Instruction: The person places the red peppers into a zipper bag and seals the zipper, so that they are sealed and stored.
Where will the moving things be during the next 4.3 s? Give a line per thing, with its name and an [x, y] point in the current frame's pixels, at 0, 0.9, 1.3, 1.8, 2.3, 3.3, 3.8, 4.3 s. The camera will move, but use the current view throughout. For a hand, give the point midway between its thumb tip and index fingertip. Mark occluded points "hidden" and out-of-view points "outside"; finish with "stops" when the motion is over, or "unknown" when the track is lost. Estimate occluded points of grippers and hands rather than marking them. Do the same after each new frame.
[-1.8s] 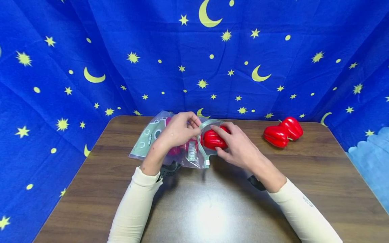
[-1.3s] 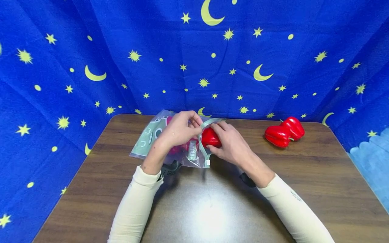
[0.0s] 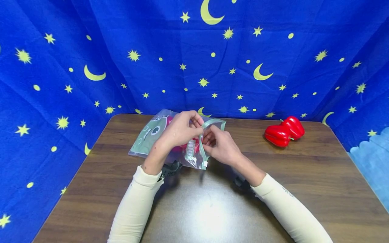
red bell pepper: [193, 145] [178, 152] stops
right hand: [202, 142] [201, 148] [210, 143] [223, 139] [236, 137] [267, 135] [272, 137] [275, 138]

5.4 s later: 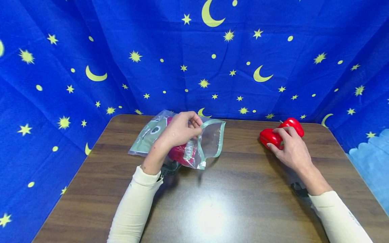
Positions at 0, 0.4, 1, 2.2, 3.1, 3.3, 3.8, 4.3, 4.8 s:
red bell pepper: [271, 139] [266, 139] [260, 140] [236, 141] [213, 140] [211, 140] [209, 140] [207, 140] [204, 140]
right hand: [271, 138] [266, 139] [259, 141] [236, 143] [212, 140] [208, 139] [206, 140] stops

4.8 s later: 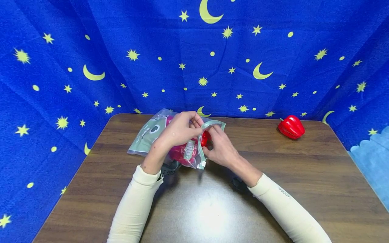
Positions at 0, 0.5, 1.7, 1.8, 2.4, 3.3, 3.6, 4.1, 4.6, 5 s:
red bell pepper: [292, 127] [292, 127] [292, 127] [292, 127] [292, 127] [292, 127] [288, 126] [287, 127] [283, 128] [276, 127]
right hand: [202, 139] [202, 139] [230, 135] [232, 133] [254, 121] [280, 120] [283, 123] [283, 125] [280, 126] [274, 125]

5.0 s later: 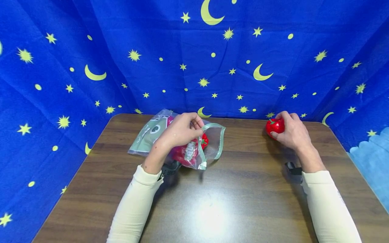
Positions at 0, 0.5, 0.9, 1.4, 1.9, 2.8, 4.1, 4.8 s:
red bell pepper: [276, 128] [261, 127] [250, 129] [235, 134] [219, 140] [211, 140] [204, 139] hidden
right hand: [274, 125] [262, 125] [250, 128] [237, 136] [224, 142] [215, 143] [207, 140] [202, 143]

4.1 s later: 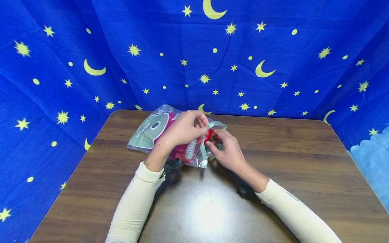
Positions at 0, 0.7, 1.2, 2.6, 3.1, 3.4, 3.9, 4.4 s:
red bell pepper: [205, 137] hidden hidden hidden hidden hidden [210, 131] [210, 131]
left hand: [204, 128] [205, 128] [204, 126] [204, 122] [203, 121] [204, 121] [205, 120] [208, 122]
right hand: [207, 137] [203, 140] [202, 146] [209, 156] [204, 154] [205, 153] [209, 150] [213, 151]

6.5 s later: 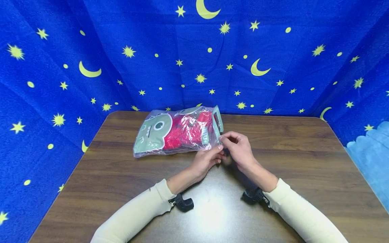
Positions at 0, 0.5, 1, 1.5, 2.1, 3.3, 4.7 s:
clear zipper bag with green cartoon print: [179, 132] [179, 132] [179, 132] [180, 132] [181, 132] [189, 131] [195, 131]
red bell pepper: [204, 122] [205, 122] [206, 121] [207, 121] [208, 120] [214, 122] [219, 122]
left hand: [221, 149] [220, 147] [219, 149] [219, 150] [223, 152] [226, 156] [233, 159]
right hand: [219, 139] [219, 143] [221, 146] [222, 144] [224, 133] [228, 119] [234, 109]

